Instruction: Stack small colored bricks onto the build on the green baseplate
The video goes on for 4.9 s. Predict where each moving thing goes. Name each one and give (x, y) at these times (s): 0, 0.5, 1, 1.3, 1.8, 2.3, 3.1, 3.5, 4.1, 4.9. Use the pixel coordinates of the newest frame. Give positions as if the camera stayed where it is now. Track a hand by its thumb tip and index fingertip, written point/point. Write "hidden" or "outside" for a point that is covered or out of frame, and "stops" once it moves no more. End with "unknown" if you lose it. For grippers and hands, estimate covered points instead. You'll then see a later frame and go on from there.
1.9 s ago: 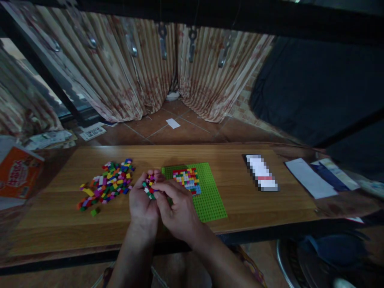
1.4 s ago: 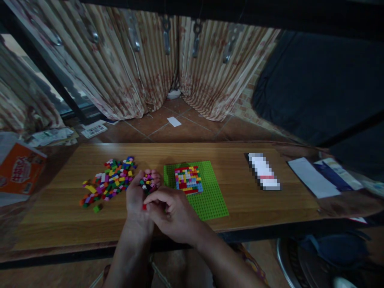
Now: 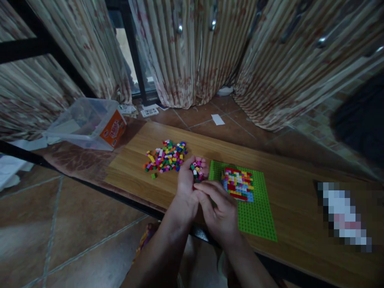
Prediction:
small red brick: hidden (194, 184) (193, 183) (192, 182) (191, 182) (192, 183) (199, 186) (200, 187) (236, 173) (227, 179)
right hand: (201, 191)/(192, 187) (237, 179)/(231, 176) (258, 175)/(255, 170) (248, 179)/(242, 176) (232, 181)/(228, 179) (233, 180)/(230, 179) (206, 189)/(200, 183) (204, 190)/(200, 191) (238, 179)/(231, 175) (230, 179)/(226, 178)

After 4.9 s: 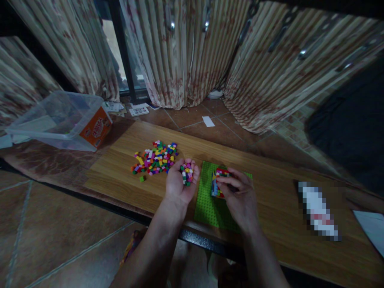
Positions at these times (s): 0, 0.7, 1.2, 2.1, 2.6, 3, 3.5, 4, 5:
handful of small colored bricks: (187, 173) (193, 176) (195, 176) (192, 175) (191, 175) (192, 174) (192, 175) (194, 176) (202, 176)
left hand: (185, 161)/(186, 160) (191, 163)/(193, 162) (194, 163)/(197, 165) (190, 163)/(192, 163) (190, 162)/(192, 162) (190, 163)/(192, 162) (190, 162)/(192, 162) (192, 163)/(194, 163) (200, 162)/(207, 164)
right hand: (220, 181)/(217, 180) (220, 179)/(217, 178) (202, 191)/(195, 185) (228, 183)/(225, 179) (248, 192)/(244, 190) (243, 192)/(241, 192) (242, 191)/(241, 190) (241, 191)/(240, 190) (205, 188)/(204, 185)

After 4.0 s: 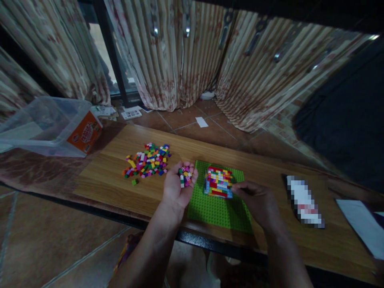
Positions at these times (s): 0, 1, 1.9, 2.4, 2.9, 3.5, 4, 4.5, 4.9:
small magenta brick: hidden (196, 184) (185, 192) (183, 197) (181, 198) (184, 193) (182, 195) (177, 191) (177, 190)
small orange brick: hidden hidden (190, 194) hidden hidden hidden (184, 196) (214, 181) (233, 179)
left hand: (184, 164)/(185, 164) (191, 163)/(197, 164) (182, 164)/(186, 165) (183, 164)/(186, 165) (183, 164)/(187, 166) (185, 166)/(188, 167) (185, 167)/(186, 168) (179, 164)/(179, 163) (179, 164)/(180, 163)
right hand: (232, 188)/(232, 188) (197, 188)/(195, 185) (190, 198)/(181, 192) (188, 199)/(180, 198) (187, 197)/(179, 197) (189, 195)/(182, 196) (187, 197)/(180, 199) (217, 184)/(210, 178) (237, 181)/(234, 179)

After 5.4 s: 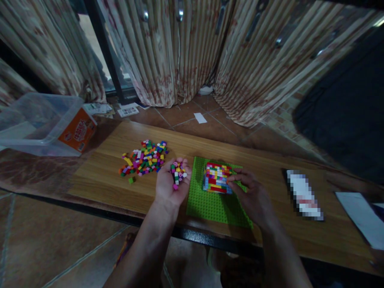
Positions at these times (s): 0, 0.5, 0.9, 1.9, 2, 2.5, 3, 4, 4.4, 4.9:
handful of small colored bricks: (178, 172) (177, 172) (178, 172) (186, 173) (186, 173) (188, 174) (183, 175) stops
small magenta brick: (176, 187) (175, 188) (176, 188) (182, 190) (183, 190) (187, 193) (238, 175) (228, 180) (228, 180) hidden
left hand: (177, 161)/(179, 160) (176, 161)/(178, 160) (177, 161)/(179, 160) (186, 163)/(188, 165) (186, 163)/(188, 165) (187, 164)/(189, 165) (182, 162)/(183, 162) stops
right hand: (229, 181)/(227, 181) (230, 182)/(229, 182) (230, 183)/(229, 183) (184, 193)/(179, 190) (184, 193)/(179, 191) (190, 193)/(182, 192) (238, 177)/(236, 176) (227, 181)/(227, 181) (228, 181)/(227, 180) (232, 176)/(232, 175)

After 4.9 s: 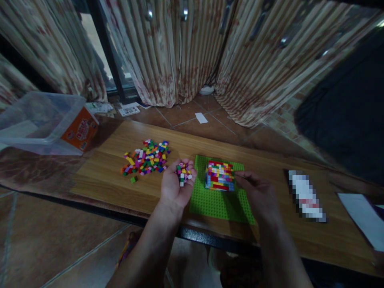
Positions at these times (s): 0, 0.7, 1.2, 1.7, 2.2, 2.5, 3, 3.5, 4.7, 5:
small white brick: hidden (190, 180) (194, 183) (192, 187) (189, 189) (186, 191) (228, 176) (224, 178) stops
small dark green brick: hidden hidden hidden (187, 192) (184, 193) (184, 193) (179, 189) stops
left hand: (182, 162)/(185, 161) (189, 161)/(195, 162) (192, 164)/(196, 164) (189, 162)/(191, 163) (187, 163)/(187, 163) (186, 162)/(186, 163) (181, 160)/(180, 159) stops
right hand: (234, 176)/(234, 175) (194, 189)/(191, 185) (195, 187)/(194, 185) (193, 190)/(189, 185) (188, 197)/(179, 196) (190, 193)/(184, 190) (229, 178)/(227, 176) (225, 179)/(225, 177) stops

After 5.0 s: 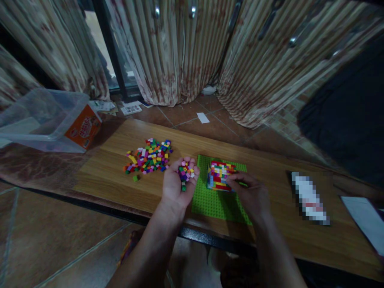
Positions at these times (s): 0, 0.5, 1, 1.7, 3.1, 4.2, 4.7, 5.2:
small dark green brick: (184, 188) (183, 188) (182, 187) (183, 187) (189, 187) (224, 177) stops
left hand: (186, 160)/(186, 159) (187, 161)/(186, 159) (187, 161)/(188, 158) (188, 163)/(188, 159) (193, 166)/(194, 166) (187, 162)/(187, 161) stops
right hand: (228, 178)/(228, 179) (232, 174)/(232, 176) (231, 174)/(234, 177) (234, 171)/(235, 174) (191, 190)/(186, 195) (225, 176)/(225, 177) stops

